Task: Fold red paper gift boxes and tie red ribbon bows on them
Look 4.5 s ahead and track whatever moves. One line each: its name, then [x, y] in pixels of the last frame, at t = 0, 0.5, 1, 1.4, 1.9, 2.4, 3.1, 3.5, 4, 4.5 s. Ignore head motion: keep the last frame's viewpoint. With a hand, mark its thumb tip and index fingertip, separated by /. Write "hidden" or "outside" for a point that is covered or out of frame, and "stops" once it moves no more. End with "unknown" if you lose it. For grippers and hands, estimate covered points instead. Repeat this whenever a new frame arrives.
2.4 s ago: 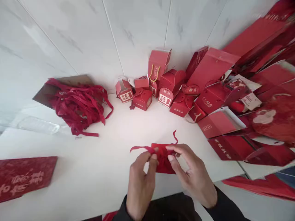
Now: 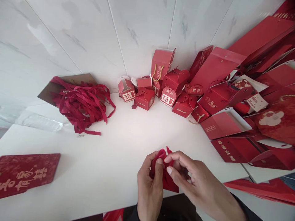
red satin ribbon: [163, 158] [164, 158] [165, 171] [166, 171] [166, 174] [160, 168] [157, 168] [158, 167] [164, 168] [164, 167]
left hand: [161, 157]/[162, 154] [160, 159]/[165, 158] [156, 163]/[159, 159] [147, 183]/[145, 171] [150, 190]/[151, 192] [153, 168]/[159, 166] [150, 167]/[151, 174] [150, 157]/[153, 164] [156, 164]/[158, 169] [166, 168]/[168, 166]
right hand: [168, 166]/[165, 168] [165, 158]/[165, 162] [177, 162]/[175, 161] [181, 169]/[189, 178] [179, 169]/[187, 179] [166, 170]/[161, 165] [164, 166]/[164, 173] [167, 164]/[164, 166] [172, 168]/[165, 161] [168, 163]/[166, 169]

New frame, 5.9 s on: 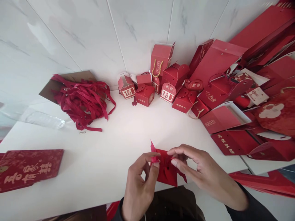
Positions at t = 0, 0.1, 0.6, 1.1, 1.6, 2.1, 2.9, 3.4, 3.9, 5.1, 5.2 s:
red satin ribbon: [161, 161] [163, 160] [165, 161] [166, 155] [166, 158] [166, 158] [165, 160] [168, 166] [163, 163] [165, 164] [164, 165]
left hand: [158, 159]/[160, 163] [159, 158]/[162, 167] [174, 169]/[176, 171] [171, 157]/[175, 164] [163, 152]/[170, 158] [165, 152]/[171, 159] [163, 163]/[165, 154] [158, 164]/[169, 159] [155, 164]/[159, 158] [153, 175]/[150, 160] [158, 179]/[159, 169]
right hand: [171, 158]/[167, 157] [175, 158]/[170, 158] [172, 161]/[164, 163] [173, 156]/[168, 157] [170, 161]/[169, 161] [173, 160]/[167, 161] [168, 162]/[162, 160] [171, 150]/[163, 158] [167, 159]/[167, 164] [172, 151]/[170, 149] [172, 150]/[171, 153]

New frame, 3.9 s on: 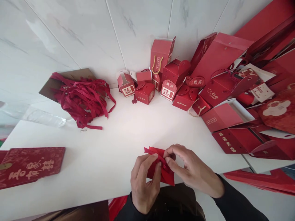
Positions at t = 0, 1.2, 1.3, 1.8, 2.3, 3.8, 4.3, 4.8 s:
small red gift box: [164, 168] [162, 166] [162, 166] [162, 166] [162, 170] outside hidden hidden
red satin ribbon: [162, 161] [164, 162] [163, 163] [164, 164] [163, 168] outside hidden hidden
left hand: [155, 162]/[158, 157] [152, 173]/[150, 158] [157, 177]/[158, 167] [153, 178]/[157, 181] [153, 187]/[154, 198] outside unknown
right hand: [166, 157]/[166, 162] [172, 149]/[169, 147] [172, 148]/[171, 152] [171, 147]/[167, 143] [167, 149]/[166, 152] unknown

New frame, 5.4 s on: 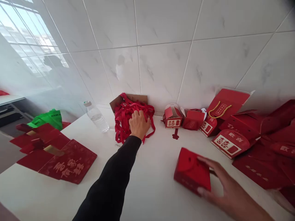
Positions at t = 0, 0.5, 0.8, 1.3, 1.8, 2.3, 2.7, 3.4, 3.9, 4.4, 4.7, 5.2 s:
small red gift box: [192, 171] outside outside outside outside outside outside outside outside outside outside outside
red satin ribbon: hidden [131, 111] hidden outside outside hidden hidden hidden hidden hidden hidden hidden
left hand: [146, 117]/[143, 115] [132, 107]/[135, 110] unknown

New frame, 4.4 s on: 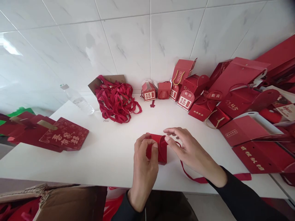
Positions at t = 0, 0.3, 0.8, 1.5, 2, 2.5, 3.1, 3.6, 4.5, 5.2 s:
small red gift box: [157, 149] [159, 149] [158, 149] [157, 152] [160, 150] [160, 149] [162, 149] [165, 148] [168, 147] [172, 162]
red satin ribbon: [196, 180] [242, 181] [243, 184] [238, 190] [232, 186] [224, 181] [225, 181] [136, 143] [175, 142] [159, 138]
left hand: [154, 144]/[157, 144] [153, 150]/[151, 146] [146, 156]/[144, 151] [147, 144]/[149, 150] [147, 145]/[150, 145] [154, 143]/[156, 143] [149, 140]/[152, 147] [111, 140]/[110, 143] [158, 138]/[162, 145] [168, 141]/[169, 158]
right hand: [165, 138]/[162, 137] [158, 142]/[157, 146] [156, 142]/[156, 146] [153, 145]/[152, 146] [158, 147]/[156, 144] [160, 143]/[158, 144] [160, 144]/[158, 143] [169, 149]/[167, 136] [180, 135]/[180, 145] [167, 143]/[161, 139]

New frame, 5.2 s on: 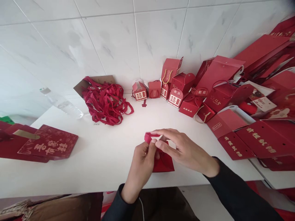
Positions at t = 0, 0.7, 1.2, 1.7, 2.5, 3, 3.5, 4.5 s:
red satin ribbon: [149, 138] [155, 147] [156, 147] [156, 146] [158, 148] [158, 148] [159, 153] [165, 154]
left hand: [158, 140]/[160, 157] [154, 146]/[159, 146] [152, 147]/[155, 148] [153, 147]/[156, 147] [153, 149]/[155, 147] [153, 150]/[152, 151] [143, 150]/[146, 150] [154, 155]/[155, 156]
right hand: [157, 142]/[152, 139] [157, 144]/[157, 150] [158, 145]/[159, 150] [159, 143]/[158, 147] [162, 142]/[163, 147] [173, 138]/[181, 151] [176, 148]/[180, 160] [179, 148]/[177, 149]

